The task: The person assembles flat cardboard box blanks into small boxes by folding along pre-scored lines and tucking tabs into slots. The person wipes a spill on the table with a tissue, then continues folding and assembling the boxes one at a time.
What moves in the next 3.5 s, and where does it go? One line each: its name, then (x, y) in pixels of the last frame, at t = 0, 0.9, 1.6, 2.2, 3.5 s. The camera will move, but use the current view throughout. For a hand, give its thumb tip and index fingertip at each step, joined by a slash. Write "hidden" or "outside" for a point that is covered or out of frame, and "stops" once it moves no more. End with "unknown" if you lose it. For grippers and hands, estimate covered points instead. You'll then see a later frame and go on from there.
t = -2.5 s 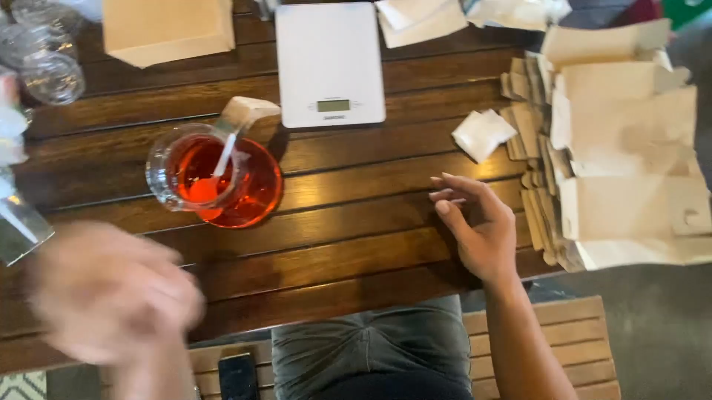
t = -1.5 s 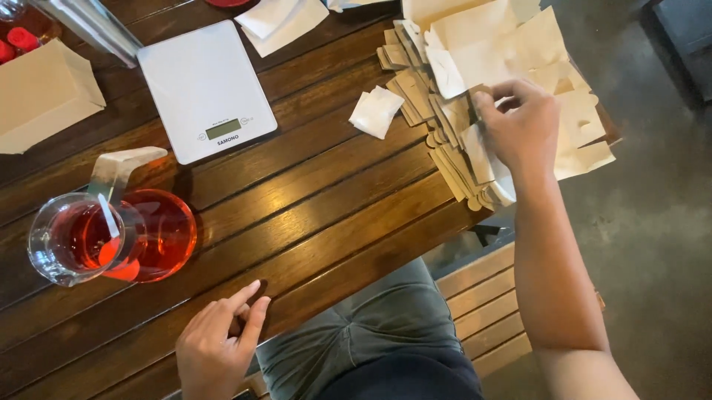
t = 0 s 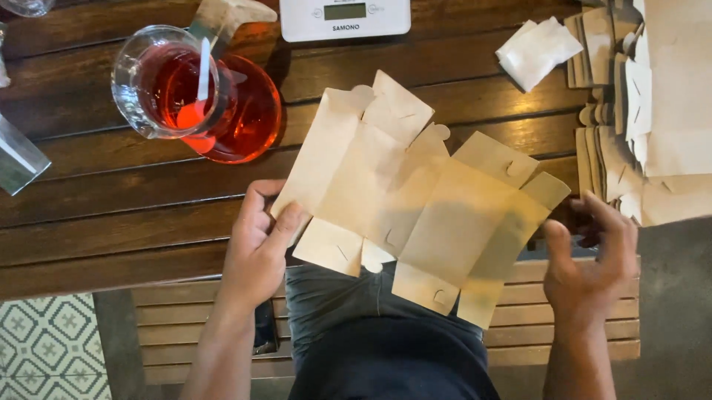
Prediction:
brown cardboard box blank: (417, 200) (429, 203) (412, 174) (410, 178) (417, 186)
left hand: (298, 207)/(293, 191) (321, 251)/(260, 186) (289, 231)/(324, 230) (328, 207)/(282, 165) (313, 212)/(296, 175)
right hand: (559, 221)/(587, 196) (533, 140)/(557, 99) (538, 206)/(535, 207) (411, 213)/(410, 151) (416, 195)/(429, 122)

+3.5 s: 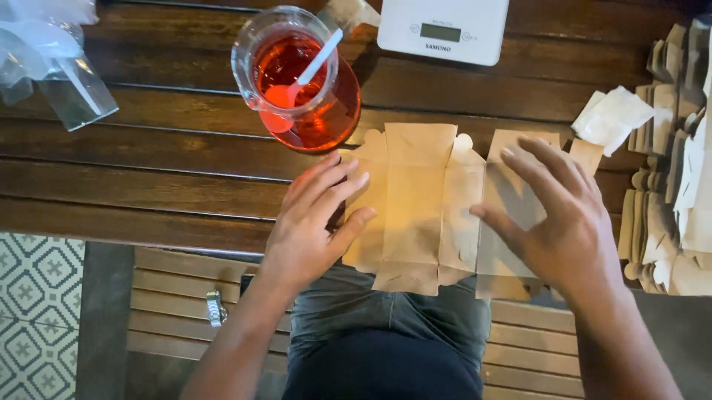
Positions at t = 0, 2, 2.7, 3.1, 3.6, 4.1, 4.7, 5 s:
glass pitcher of red liquid: (300, 87) (170, 5) (170, 1) (176, 30) stops
folded white tissue: (612, 119) (612, 119) (612, 119) (612, 119) (615, 107) (379, 94) (306, 78) outside
left hand: (369, 212)/(361, 173) (221, 39)/outside (225, 39)/outside (43, 17)/(27, 44) (284, 51)/(303, 46) (250, 40)/(294, 38) (240, 26)/(289, 21) (190, 30)/(263, 13)

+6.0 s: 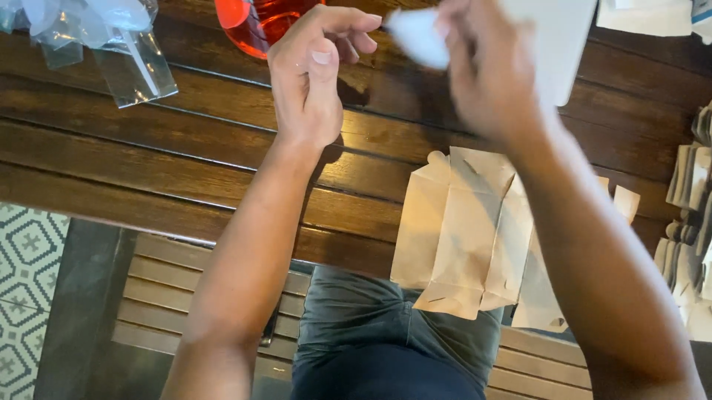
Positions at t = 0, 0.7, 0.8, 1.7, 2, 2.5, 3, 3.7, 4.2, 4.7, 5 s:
folded white tissue: (421, 36) (415, 83) (441, 96) (409, 109) (369, 75) (408, 67) (389, 103) (383, 119) (551, 141) (649, 125) (665, 128)
left hand: (322, 48)/(376, 28) (276, 64)/(354, 26) (278, 67)/(355, 25) (223, 71)/(317, 30) (234, 68)/(317, 26) (226, 70)/(314, 9) (235, 65)/(324, 12) (246, 65)/(328, 14) (265, 65)/(341, 20) (359, 47)/(395, 48) (394, 64)/(407, 63)
right hand: (451, 25)/(442, 27) (438, 104)/(424, 91) (461, 108)/(448, 100) (415, 138)/(407, 116) (370, 102)/(366, 92) (423, 89)/(410, 91) (406, 127)/(386, 116) (395, 134)/(383, 131) (573, 138)/(577, 145) (631, 145)/(648, 135) (635, 179)/(669, 153)

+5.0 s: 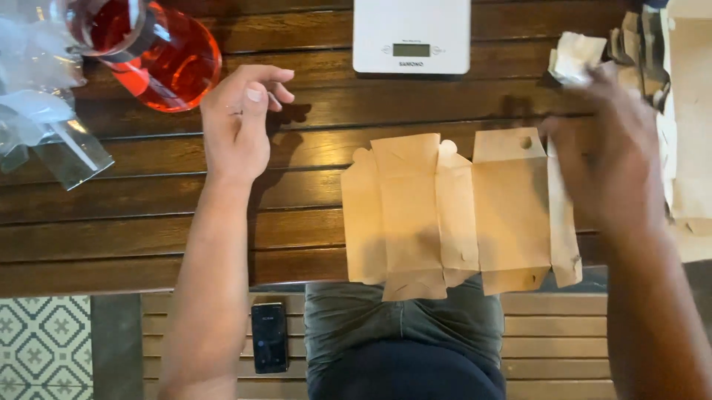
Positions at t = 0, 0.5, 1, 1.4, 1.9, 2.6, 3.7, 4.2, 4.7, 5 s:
brown cardboard box blank: (461, 216) (462, 209) (451, 186) (451, 185) (449, 185) (452, 186) (445, 179) (442, 184) stops
left hand: (256, 89)/(292, 79) (469, 278)/(468, 204) (441, 230)/(436, 161) (414, 205)/(399, 142) (405, 208)/(373, 142) (400, 218)/(376, 149) (440, 276)/(432, 232) (470, 276)/(483, 249) (486, 266)/(491, 249) (493, 274)/(484, 247)
right hand: (551, 122)/(571, 88) (489, 229)/(505, 175) (474, 202)/(495, 142) (469, 203)/(495, 138) (466, 200)/(492, 140) (414, 213)/(404, 155) (464, 226)/(464, 201) (501, 226)/(499, 217) (526, 263)/(523, 259) (512, 287)/(520, 264)

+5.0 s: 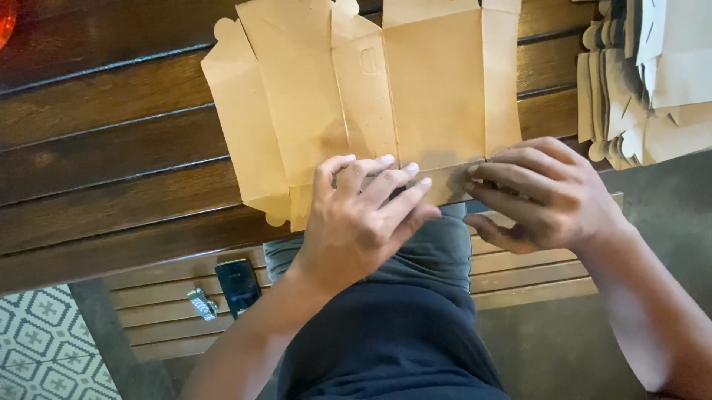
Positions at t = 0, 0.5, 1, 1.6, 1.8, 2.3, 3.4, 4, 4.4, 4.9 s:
left hand: (436, 210)/(425, 179) (425, 194)/(425, 170) (426, 196)/(428, 170) (424, 206)/(426, 175) (416, 247)/(417, 187) (315, 221)/(309, 185) (303, 181)/(243, 70) (302, 182)/(245, 74) (304, 181)/(229, 70) (307, 184)/(202, 52)
right hand: (462, 219)/(470, 192) (464, 182)/(455, 164) (520, 170)/(514, 158) (482, 170)/(489, 159) (446, 182)/(442, 166) (412, 157)/(420, 150) (368, 146)/(366, 66) (452, 114)/(470, 44) (452, 107)/(489, 43) (453, 107)/(489, 46)

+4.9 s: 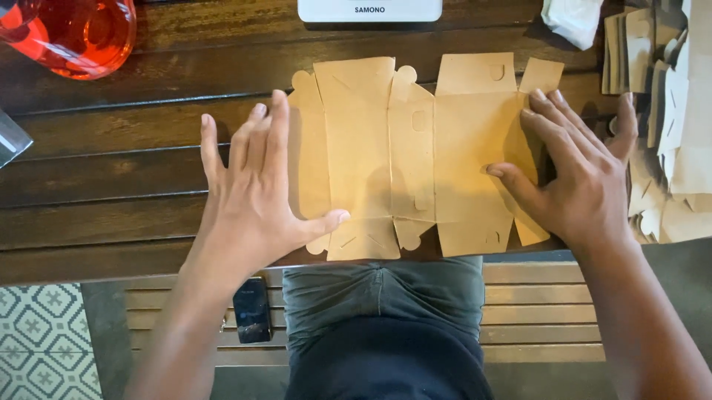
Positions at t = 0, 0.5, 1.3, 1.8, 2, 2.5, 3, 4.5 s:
brown cardboard box blank: (416, 158) (416, 156) (417, 160) (416, 161) (431, 172) (350, 98) (357, 61) (386, 138)
left hand: (345, 217)/(281, 98) (318, 213)/(293, 116) (309, 168)/(240, 76) (310, 144)/(265, 101) (303, 131)/(244, 54) unknown
right hand: (486, 167)/(523, 119) (491, 167)/(526, 123) (522, 156)/(556, 109) (528, 155)/(550, 118) (533, 156)/(554, 119) (536, 144)/(558, 110) (494, 132)/(519, 108) outside

